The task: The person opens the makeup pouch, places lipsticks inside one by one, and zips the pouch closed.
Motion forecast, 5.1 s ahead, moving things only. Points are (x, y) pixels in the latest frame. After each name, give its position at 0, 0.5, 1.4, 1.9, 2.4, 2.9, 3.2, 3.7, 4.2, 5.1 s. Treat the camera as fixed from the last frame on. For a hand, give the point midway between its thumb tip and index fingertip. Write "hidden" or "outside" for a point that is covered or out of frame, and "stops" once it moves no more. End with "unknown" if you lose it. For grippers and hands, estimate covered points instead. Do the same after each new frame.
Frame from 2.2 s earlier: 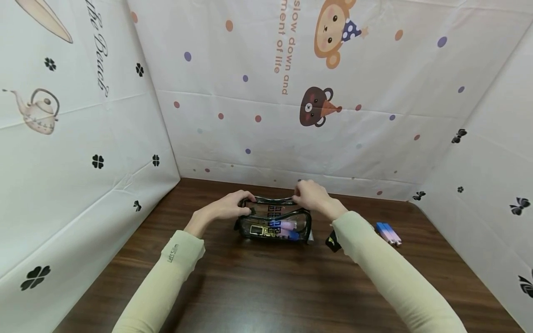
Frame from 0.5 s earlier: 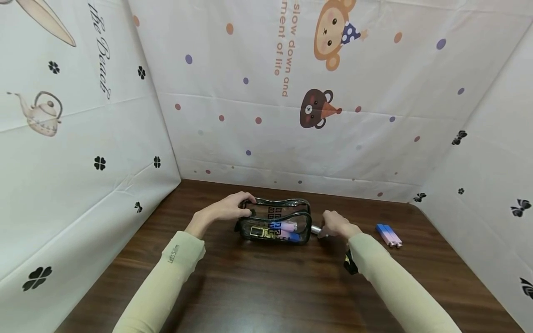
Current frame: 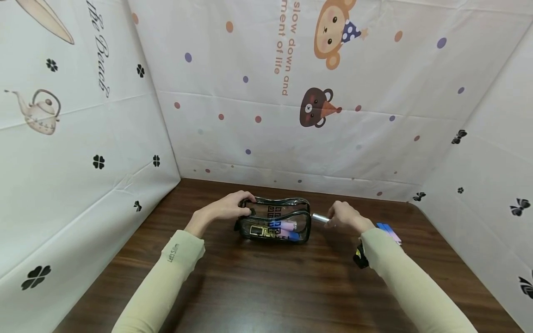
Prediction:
silver lipstick tube: (324, 219) (325, 206) (313, 196) (301, 196) (289, 198) (278, 201) (273, 204) (268, 207) (265, 218) hidden
right hand: (328, 224) (330, 211) (318, 203) (305, 200) (292, 203) (281, 205) (277, 208) (273, 212) (267, 213) (352, 209)

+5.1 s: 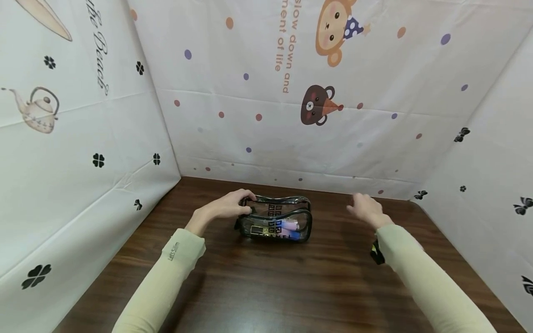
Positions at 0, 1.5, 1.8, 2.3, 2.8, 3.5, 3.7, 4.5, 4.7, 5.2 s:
blue and pink lipstick tube: hidden (378, 231) (371, 226) (358, 207) (349, 202) (330, 193) (325, 192) (307, 194) (303, 195) (294, 196)
right hand: (354, 208) (387, 237) (380, 231) (365, 216) (356, 209) (338, 200) (332, 199) (314, 201) (310, 202) (301, 202)

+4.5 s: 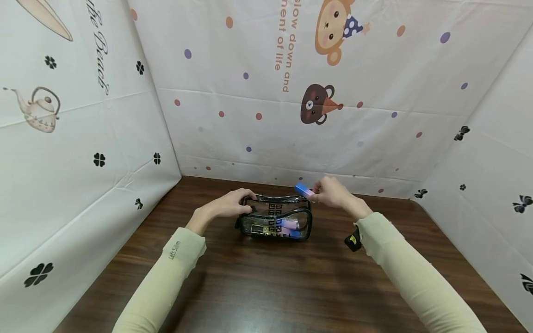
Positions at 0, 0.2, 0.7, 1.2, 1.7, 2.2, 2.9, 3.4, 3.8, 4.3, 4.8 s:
blue and pink lipstick tube: (306, 192) (302, 194) (294, 195) (284, 200) (278, 206) (276, 207) (273, 208) (269, 214) stops
right hand: (314, 200) (310, 201) (301, 201) (289, 204) (283, 210) (281, 212) (279, 212) (274, 211) (295, 194) (349, 200) (386, 232)

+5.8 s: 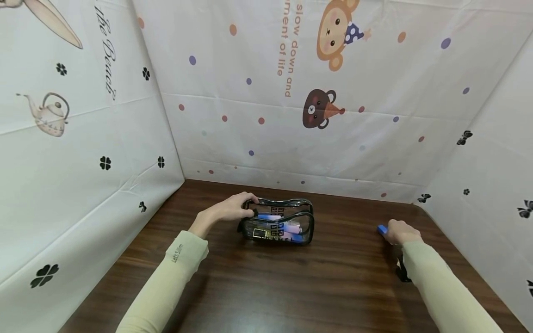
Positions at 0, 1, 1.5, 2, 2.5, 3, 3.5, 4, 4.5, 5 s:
blue and pink lipstick tube: (387, 234) (369, 214) (355, 206) (344, 201) (334, 198) (324, 196) (313, 195) (302, 198) (295, 203) (290, 224)
right hand: (395, 239) (378, 222) (363, 213) (354, 207) (339, 204) (330, 202) (319, 202) (308, 204) (300, 206) (305, 201)

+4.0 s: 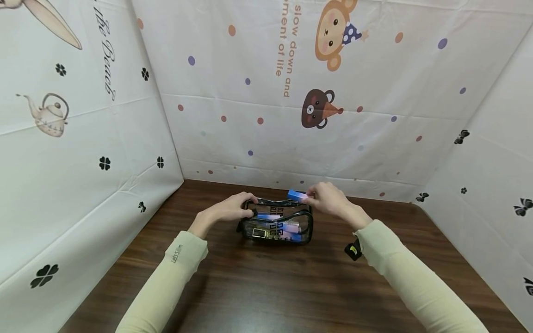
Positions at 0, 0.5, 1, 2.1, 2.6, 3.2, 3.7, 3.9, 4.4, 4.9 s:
blue and pink lipstick tube: (301, 197) (294, 202) (290, 223) stops
left hand: (256, 209) (256, 209) (256, 210) (256, 210) (256, 210) (256, 209) (256, 209) (256, 209) (258, 209) (269, 209)
right hand: (307, 203) (299, 206) (304, 201) (311, 202) (316, 222) stops

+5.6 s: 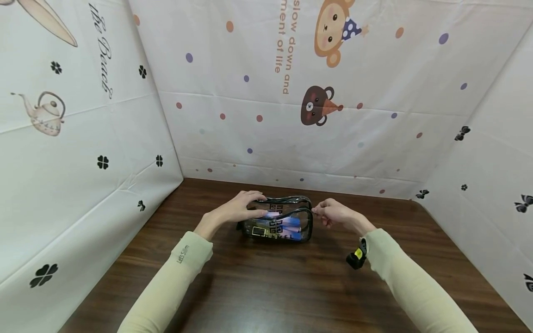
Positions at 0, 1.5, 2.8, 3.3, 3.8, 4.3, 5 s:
left hand: (268, 207) (274, 209) (279, 219) (288, 212) (316, 205) (328, 211) (328, 215)
right hand: (317, 215) (318, 211) (313, 205) (317, 206) (325, 212) (324, 219) (324, 218)

